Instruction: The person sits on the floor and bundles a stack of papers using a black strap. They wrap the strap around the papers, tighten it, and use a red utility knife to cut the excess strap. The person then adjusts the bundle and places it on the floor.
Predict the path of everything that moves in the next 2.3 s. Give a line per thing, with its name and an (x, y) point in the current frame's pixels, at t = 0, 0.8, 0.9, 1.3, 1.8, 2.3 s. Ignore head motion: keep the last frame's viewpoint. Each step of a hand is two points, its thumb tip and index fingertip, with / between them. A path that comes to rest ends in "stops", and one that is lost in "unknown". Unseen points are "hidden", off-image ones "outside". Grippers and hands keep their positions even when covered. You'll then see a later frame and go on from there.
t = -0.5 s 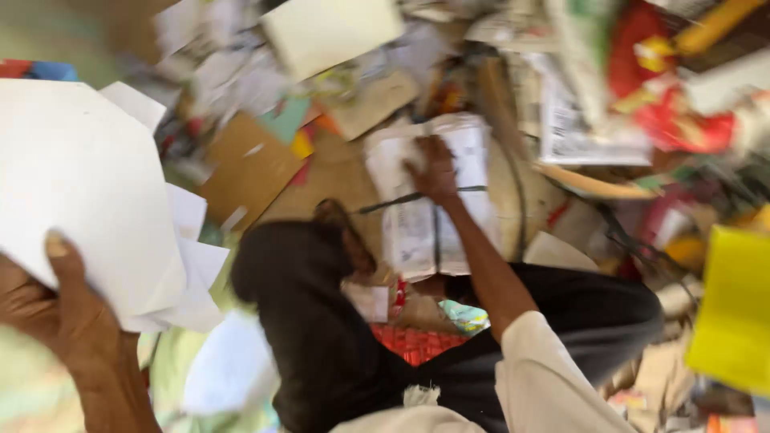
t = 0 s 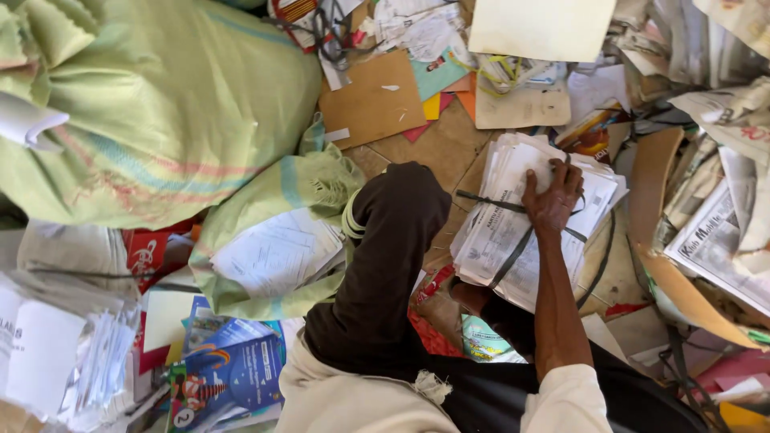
brown folder with white printed sheet: (371, 100) (371, 100) (371, 100) (377, 110) (383, 53) (584, 88)
left hand: (136, 395)/(119, 400) (399, 130)/(395, 82) (403, 138)/(406, 89) (389, 140)/(396, 114) (387, 24)/(384, 37) (610, 90)/(627, 84)
right hand: (528, 171)/(549, 159) (550, 149)/(570, 138) (551, 151)/(571, 140) (548, 159)/(566, 147) (550, 162)/(572, 150) (573, 183)/(681, 130)

